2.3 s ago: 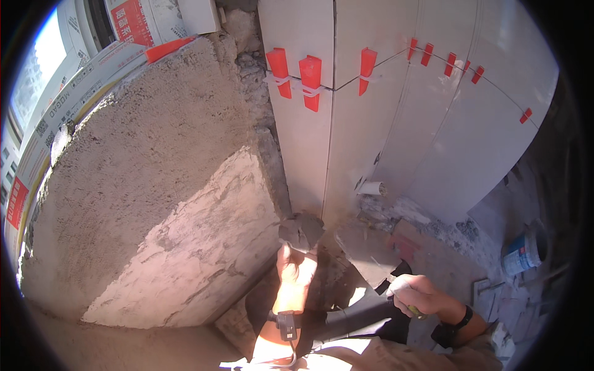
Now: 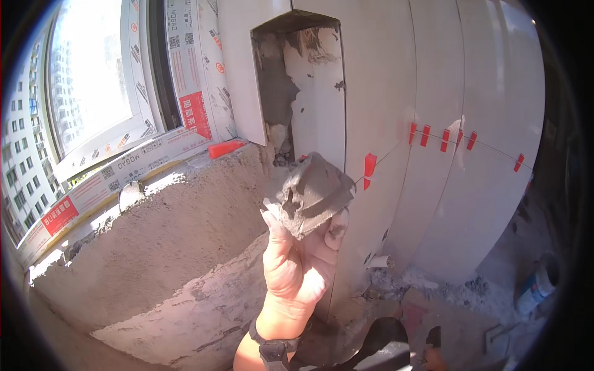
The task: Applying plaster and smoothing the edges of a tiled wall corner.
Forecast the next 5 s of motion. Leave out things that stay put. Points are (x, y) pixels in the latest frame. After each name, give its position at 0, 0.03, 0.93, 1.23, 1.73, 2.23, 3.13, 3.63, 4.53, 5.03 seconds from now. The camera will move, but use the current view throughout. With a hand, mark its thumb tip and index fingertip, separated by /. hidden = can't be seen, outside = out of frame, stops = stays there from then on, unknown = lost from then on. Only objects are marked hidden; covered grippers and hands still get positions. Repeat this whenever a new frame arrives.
small cut tile piece coated with mortar: (309, 195) (307, 177) (295, 40) (290, 41) (287, 38) (288, 38) (287, 36) (283, 35) (287, 31) (288, 34)
left hand: (266, 221)/(301, 188) (262, 199)/(298, 166) (252, 48)/(280, 35) (254, 46)/(277, 35) (256, 43)/(278, 32) (253, 39)/(277, 30) (259, 29)/(278, 29) (259, 41)/(279, 32) (255, 43)/(238, 27) (254, 40)/(240, 26)
right hand: (421, 352)/(422, 352) (421, 353)/(421, 354) (419, 354)/(417, 357) (425, 350)/(418, 357) (425, 346)/(419, 351) (423, 343)/(418, 347) (424, 337)/(421, 340) (424, 337)/(422, 340) (320, 56)/(341, 8) (303, 33)/outside

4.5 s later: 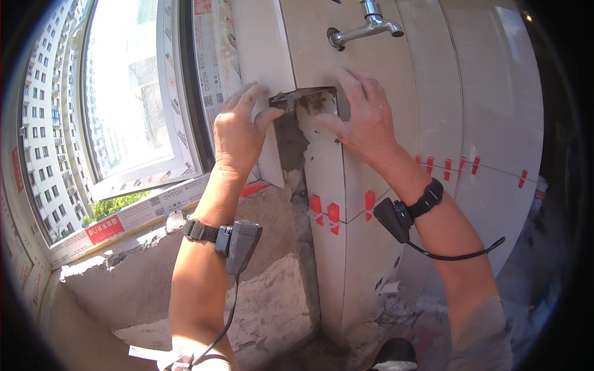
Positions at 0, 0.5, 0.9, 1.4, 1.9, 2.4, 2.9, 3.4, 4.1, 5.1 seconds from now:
left hand: (273, 104)/(259, 91) (273, 101)/(261, 89) (268, 99)/(263, 91) (267, 98)/(263, 90) (272, 98)/(264, 91) (259, 109)/(267, 88) (250, 110)/(264, 89) (250, 146)/(244, 114) (288, 126)/(259, 104) (268, 298)/(257, 269)
right hand: (326, 114)/(340, 73) (311, 94)/(330, 59) (317, 93)/(335, 62) (312, 91)/(334, 50) (329, 107)/(342, 81) (338, 97)/(330, 99) (318, 115)/(318, 130) (372, 202)/(350, 198) (413, 336)/(415, 332) (411, 370)/(412, 369)

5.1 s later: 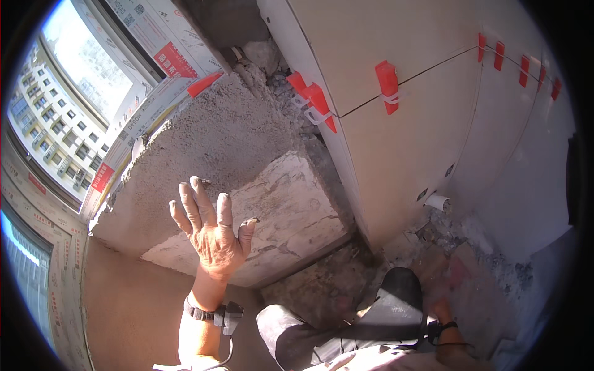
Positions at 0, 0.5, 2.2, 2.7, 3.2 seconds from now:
steel brick trowel with rebar handle: hidden (412, 330) (429, 338) (417, 344) (433, 332)
left hand: (253, 211)/(226, 181) (212, 213)/(184, 197) unknown
right hand: (431, 305)/(433, 304) (427, 320)/(429, 320) (431, 345)/(428, 348) (404, 367)/outside (420, 338)/(425, 335)

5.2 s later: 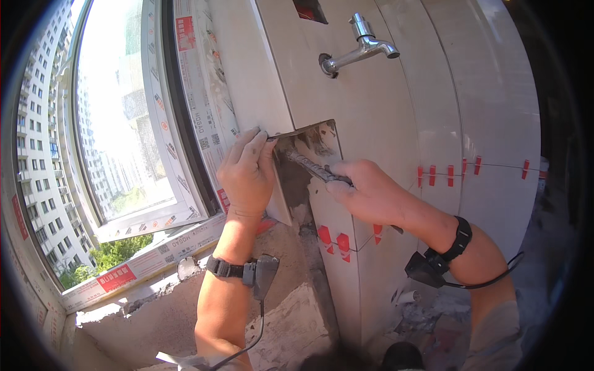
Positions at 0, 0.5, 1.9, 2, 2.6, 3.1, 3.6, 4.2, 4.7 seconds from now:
steel brick trowel with rebar handle: (332, 177) (349, 165) (355, 167) (354, 167) (345, 179) (323, 164) (332, 166) (344, 165) (356, 160)
left hand: (270, 140)/(263, 131) (283, 135)/(259, 116) (280, 133)/(259, 115) (279, 133)/(258, 115) (276, 133)/(261, 116) stops
right hand: (337, 178)/(342, 184) (346, 170)/(350, 170) (352, 172)/(351, 166) (352, 172)/(351, 166) (350, 184)/(351, 180) (332, 171)/(334, 166) (336, 170)/(337, 166) (347, 171)/(350, 167) (358, 167)/(359, 164)

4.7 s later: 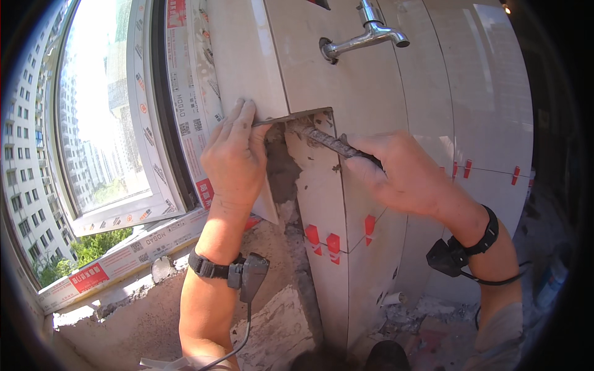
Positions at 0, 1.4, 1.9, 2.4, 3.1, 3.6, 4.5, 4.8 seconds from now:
steel brick trowel with rebar handle: (355, 154) (424, 229) (421, 257) (422, 265) (425, 274) (407, 279) (406, 313) (402, 306)
left hand: (262, 121)/(250, 100) (259, 143)/(270, 137) (293, 139)/(305, 125) (326, 134)/(322, 128) (338, 167)/(339, 138) (128, 177)/(131, 130) (140, 352)/(104, 356) outside/(194, 367)
right hand: (358, 161)/(357, 159) (423, 238)/(425, 234) (418, 265)/(415, 257) (418, 271)/(417, 271) (422, 279)/(421, 282) (406, 285)/(403, 285) (405, 314)/(403, 316) (401, 311)/(401, 312)

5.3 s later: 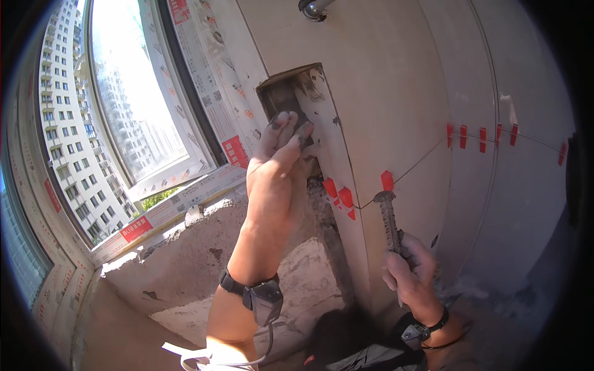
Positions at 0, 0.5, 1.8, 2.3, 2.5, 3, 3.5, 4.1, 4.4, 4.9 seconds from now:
steel brick trowel with rebar handle: (394, 246) (413, 260) (420, 268) (417, 266) (419, 250) (361, 118) (359, 96) (361, 98) (362, 100) (363, 103)
left hand: (296, 136)/(289, 111) (290, 77)/(288, 77) (297, 70)/(280, 78) (294, 68)/(280, 77) (297, 68)/(285, 74) (276, 73)/(287, 73) stops
right hand: (391, 253)/(388, 239) (407, 266)/(406, 251) (415, 271)/(414, 265) (412, 271)/(412, 262) (414, 256)/(412, 242) (365, 126)/(370, 118) (362, 103)/(365, 100) (360, 106)/(365, 98) (362, 108)/(368, 99) (363, 112)/(361, 97)

